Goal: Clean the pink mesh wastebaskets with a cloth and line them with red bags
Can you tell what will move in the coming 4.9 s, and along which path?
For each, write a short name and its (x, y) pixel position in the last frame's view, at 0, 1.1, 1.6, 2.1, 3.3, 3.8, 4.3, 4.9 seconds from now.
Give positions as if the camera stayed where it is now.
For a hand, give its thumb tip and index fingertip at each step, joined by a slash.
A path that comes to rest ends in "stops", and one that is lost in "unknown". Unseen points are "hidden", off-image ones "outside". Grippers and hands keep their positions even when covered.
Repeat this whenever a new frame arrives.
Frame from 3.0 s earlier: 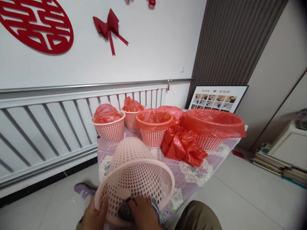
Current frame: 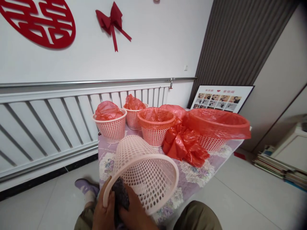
blue-gray cleaning cloth: (120, 195) (127, 196) (142, 188) (124, 201) (139, 194) (124, 205) (139, 192) (139, 192)
left hand: (111, 189)/(110, 179) (122, 202)/(125, 192) (118, 200)/(114, 186) (116, 206)/(112, 186) (124, 202)/(114, 183) (115, 206)/(108, 186) (117, 202)/(115, 177) (121, 193)/(121, 173)
right hand: (122, 209)/(121, 183) (134, 218)/(129, 189) (151, 204)/(143, 183) (131, 223)/(125, 196) (154, 212)/(143, 187) (129, 227)/(125, 197) (152, 210)/(141, 187) (153, 212)/(141, 187)

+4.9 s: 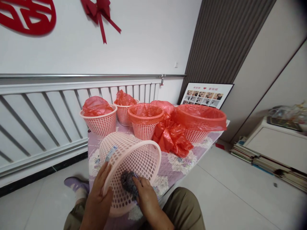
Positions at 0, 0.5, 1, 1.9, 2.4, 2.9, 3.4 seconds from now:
blue-gray cleaning cloth: (129, 182) (121, 189) (114, 196) (117, 198) (143, 156) (118, 199) (127, 185)
left hand: (109, 184)/(109, 165) (109, 197)/(95, 182) (103, 191)/(100, 172) (103, 185)/(110, 163) (106, 183)/(114, 161) (108, 182)/(114, 160) (108, 184)/(116, 162)
right hand: (141, 198)/(131, 178) (135, 207)/(125, 183) (117, 215)/(114, 190) (123, 206)/(116, 191) (150, 163)/(144, 154) (123, 215)/(117, 193) (137, 193)/(129, 181)

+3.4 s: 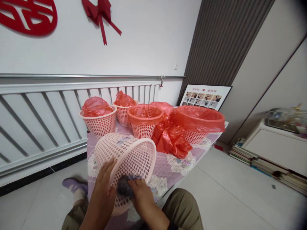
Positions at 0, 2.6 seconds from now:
blue-gray cleaning cloth: (126, 186) (123, 160)
left hand: (107, 185)/(115, 162) (103, 192)/(104, 194)
right hand: (136, 194)/(128, 182) (123, 158)/(118, 150)

